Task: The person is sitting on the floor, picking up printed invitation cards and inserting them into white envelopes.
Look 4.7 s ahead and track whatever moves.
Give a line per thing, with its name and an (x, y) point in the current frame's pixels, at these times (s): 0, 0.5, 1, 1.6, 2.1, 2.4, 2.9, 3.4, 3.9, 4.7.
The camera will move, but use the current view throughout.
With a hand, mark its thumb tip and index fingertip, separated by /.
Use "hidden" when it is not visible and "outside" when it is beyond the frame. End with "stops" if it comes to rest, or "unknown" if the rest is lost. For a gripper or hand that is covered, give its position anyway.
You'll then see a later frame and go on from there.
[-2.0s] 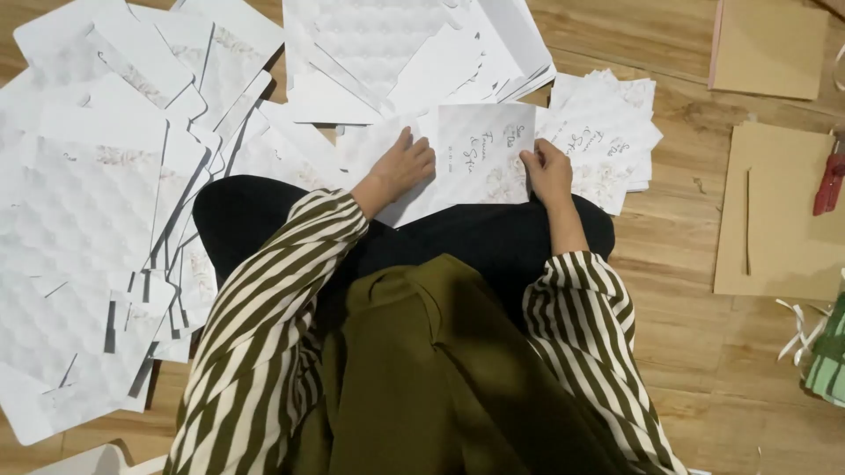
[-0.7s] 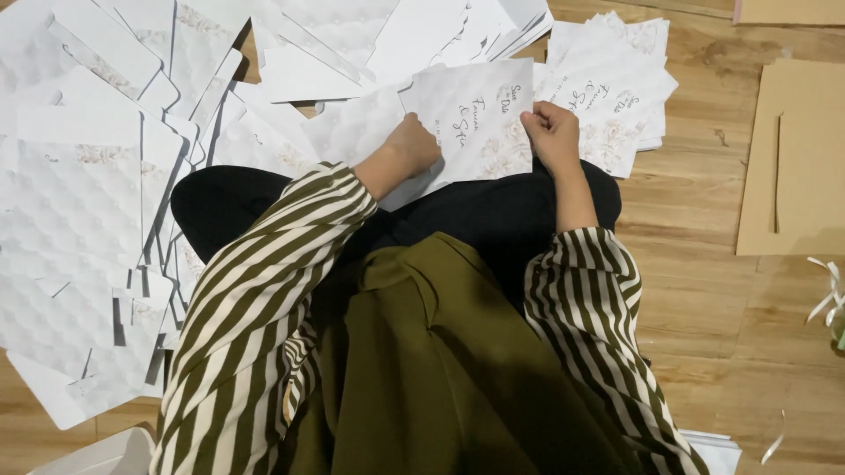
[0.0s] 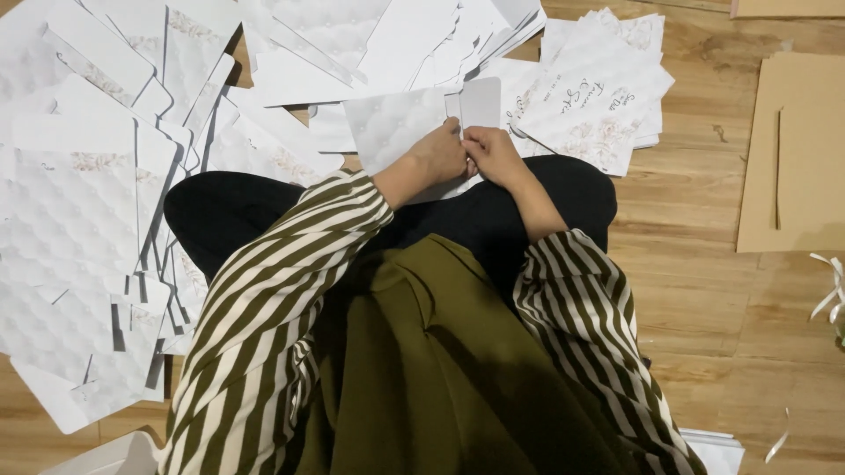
white quilted-pattern envelope: (403, 135) (429, 122) (124, 55) (92, 202) stops
white quilted-pattern envelope: (350, 24) (350, 24) (350, 24) (350, 24) (363, 9) (371, 21) (372, 94) (365, 122) (366, 121) (340, 131)
floral Save the Date card: (594, 103) (594, 103) (594, 103) (585, 103) (587, 46) (524, 49) (540, 57) (473, 111) (471, 112) (464, 106)
left hand: (449, 158)/(446, 162) (391, 150)/(358, 121) (134, 98)/(123, 109) (209, 86)/(142, 47) (380, 46)/outside (385, 43)/outside (353, 146)/(296, 102) (400, 152)/(428, 134) (394, 151)/(415, 150) (385, 153)/(386, 157)
right hand: (467, 145)/(459, 146) (478, 130)/(473, 127) (597, 98)/(629, 101) (581, 114)/(650, 135) (638, 100)/(651, 89) (562, 93)/(573, 71) (579, 89)/(585, 81) (520, 113)/(530, 116) (512, 124)/(523, 126) (504, 121)/(512, 128)

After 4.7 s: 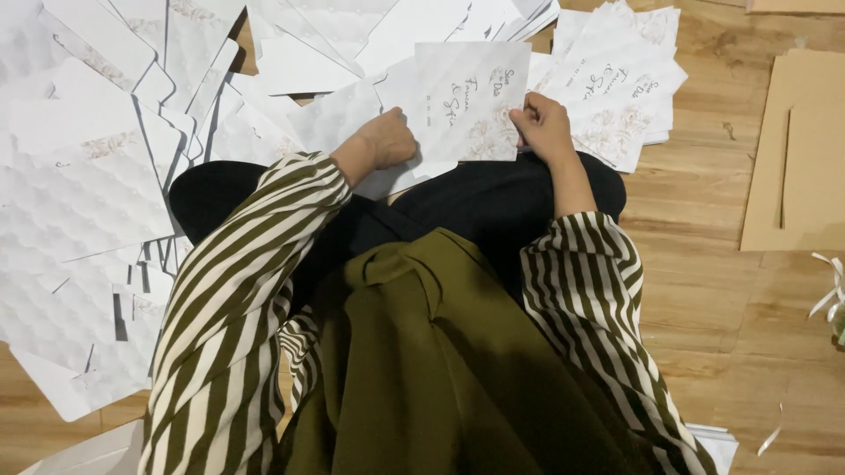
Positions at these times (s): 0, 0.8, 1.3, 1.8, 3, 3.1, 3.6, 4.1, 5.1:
white quilted-pattern envelope: (343, 125) (389, 131) (400, 110) (412, 112) (52, 134) (70, 192) (74, 198) stops
floral Save the Date card: (473, 102) (461, 132) (466, 109) hidden hidden hidden hidden hidden hidden
white quilted-pattern envelope: (357, 18) (357, 18) (357, 18) (357, 18) (357, 18) (357, 18) (357, 18) outside (388, 111)
floral Save the Date card: (614, 92) (614, 92) (614, 92) (614, 92) (614, 92) (614, 92) (614, 92) (602, 28) (544, 57)
left hand: (388, 147)/(389, 151) (432, 159)/(430, 164) (456, 137)/(453, 140) (468, 138)/(473, 142) (49, 181)/(35, 188) (74, 243)/(38, 281) (294, 10)/outside (371, 16)/outside (383, 136)/(423, 108)
right hand: (512, 116)/(520, 123) (483, 139)/(488, 148) (484, 112)/(479, 114) (482, 119)/(472, 116) (596, 97)/(649, 96) (598, 102)/(662, 108) (593, 107)/(656, 119) (591, 106)/(656, 102) (577, 75)/(584, 70)

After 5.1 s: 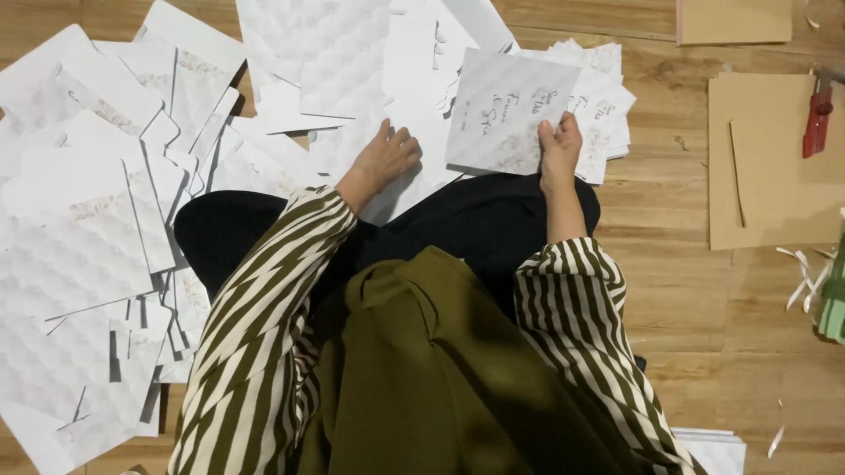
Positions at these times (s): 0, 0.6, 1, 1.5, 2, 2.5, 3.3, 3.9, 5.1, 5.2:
white quilted-pattern envelope: (376, 158) (347, 157) (350, 160) (366, 146) (374, 148) (377, 149) (393, 141) (419, 129) (66, 266) (66, 266)
floral Save the Date card: (510, 113) (449, 144) (446, 150) (443, 150) (446, 144) (428, 143) hidden hidden hidden hidden
white quilted-pattern envelope: (357, 55) (357, 55) (357, 55) (357, 55) (357, 55) (357, 55) (357, 55) (357, 55) (335, 67) (339, 68)
left hand: (372, 180)/(408, 153) (376, 181)/(389, 170) (386, 182)/(389, 183) (410, 166)/(408, 169) (419, 166)/(417, 168) (421, 167)/(418, 169) (438, 169)/(443, 166) (381, 153)/(377, 141) (324, 90)/(308, 49) (346, 78)/(298, 46)
right hand: (547, 120)/(552, 115) (479, 142)/(492, 148) (485, 146)/(487, 145) (470, 142)/(480, 155) (472, 144)/(472, 142) (446, 165)/(447, 161) (457, 162)/(451, 160) (459, 154)/(461, 151) (567, 147)/(626, 164) (565, 149)/(622, 168)

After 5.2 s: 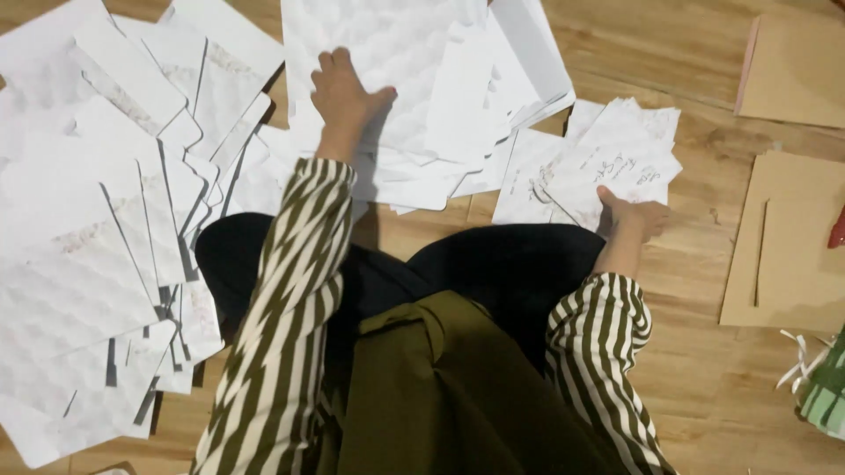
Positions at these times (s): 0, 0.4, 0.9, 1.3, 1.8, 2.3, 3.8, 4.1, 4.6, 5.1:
white quilted-pattern envelope: (389, 86) (403, 98) (445, 153) (436, 157) (396, 167) (391, 173) (392, 186) (394, 190) (401, 185) (470, 164)
floral Save the Date card: (610, 169) (610, 167) (655, 140) (584, 153) (508, 160) (494, 162) (482, 191) (480, 194) hidden hidden
left hand: (391, 91)/(345, 52) (377, 117)/(343, 98) (415, 199)/(432, 157) (410, 196)/(449, 144) (417, 177)/(424, 177) (387, 222)/(430, 188) (429, 211)/(433, 214) (430, 216)/(431, 221) (442, 205)/(437, 209) (427, 175)/(408, 142)
right hand: (602, 188)/(656, 215) (609, 183)/(660, 203) (670, 157)/(687, 149) (601, 160)/(608, 151) (538, 160)/(544, 148) (526, 165)/(536, 160) (512, 172)/(512, 179) (509, 178)/(511, 186) (461, 192)/(455, 191) (514, 173)/(512, 172)

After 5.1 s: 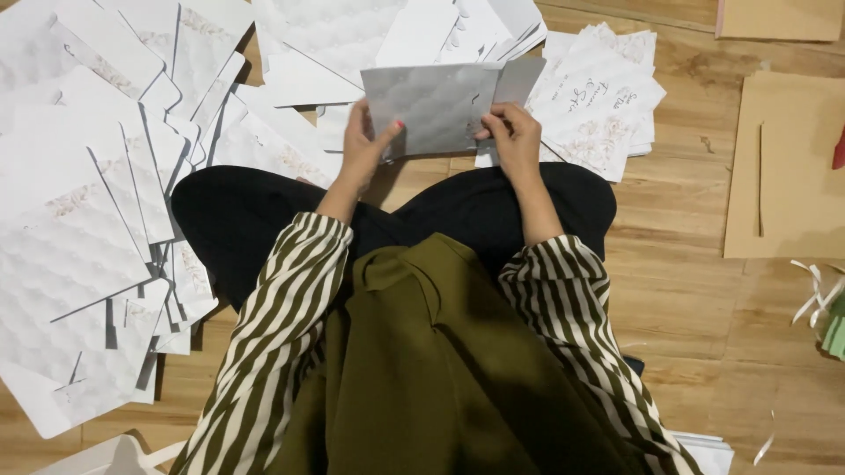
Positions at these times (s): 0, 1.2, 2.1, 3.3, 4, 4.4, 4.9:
white quilted-pattern envelope: (438, 108) (158, 174) stops
white quilted-pattern envelope: (357, 29) (379, 10) (359, 37) (372, 159) (372, 150) (385, 147) (426, 144)
floral Save the Date card: (594, 106) (594, 106) (612, 99) (466, 111) (451, 130) hidden hidden
left hand: (401, 130)/(380, 99) (374, 48)/outside (345, 105)/(318, 102) (396, 173)/(398, 166) (410, 168)/(411, 167) (408, 168)/(411, 170) (416, 144)/(393, 81)
right hand: (487, 118)/(485, 118) (605, 135)/(650, 137) (629, 120)/(648, 117) (512, 118)/(510, 108) (485, 128)/(484, 136) (440, 153)/(434, 157) (462, 150)/(459, 147)

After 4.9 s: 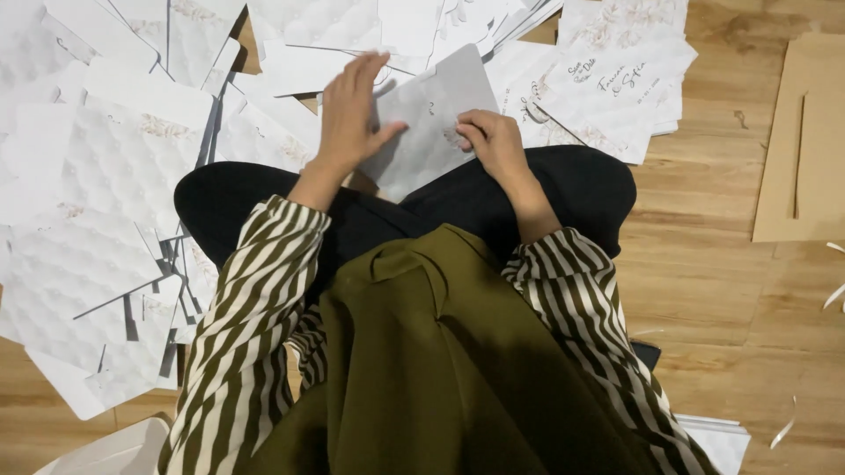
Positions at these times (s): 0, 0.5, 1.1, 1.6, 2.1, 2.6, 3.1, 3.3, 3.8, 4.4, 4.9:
white quilted-pattern envelope: (420, 125) (82, 86) (58, 99) stops
white quilted-pattern envelope: (346, 20) (346, 20) outside outside (430, 91) (439, 86) (358, 128) stops
floral Save the Date card: (617, 84) (617, 84) (617, 84) (614, 89) (617, 86) (603, 90) (547, 40) (470, 75) (506, 73) (628, 66) (628, 66)
floral Save the Date card: hidden hidden hidden hidden hidden hidden (547, 129) (470, 163) (448, 194) (421, 127) (525, 49)
left hand: (411, 125)/(384, 56) (30, 148)/outside outside (325, 35)/outside (374, 155)/(329, 110) (380, 158)/(350, 108) (443, 131)/(419, 88) (388, 109)/(412, 92) (419, 194)/(409, 142) (381, 145)/(380, 117) (399, 120)/(408, 82)
right hand: (460, 131)/(457, 128) (609, 102)/(657, 83) (611, 106)/(668, 109) (617, 104)/(679, 97) (626, 123)/(687, 83) (611, 98)/(686, 33) (635, 63)/(646, 31) (547, 105)/(558, 84) (547, 127)/(557, 126) (513, 116)/(580, 66) (564, 91)/(577, 75)

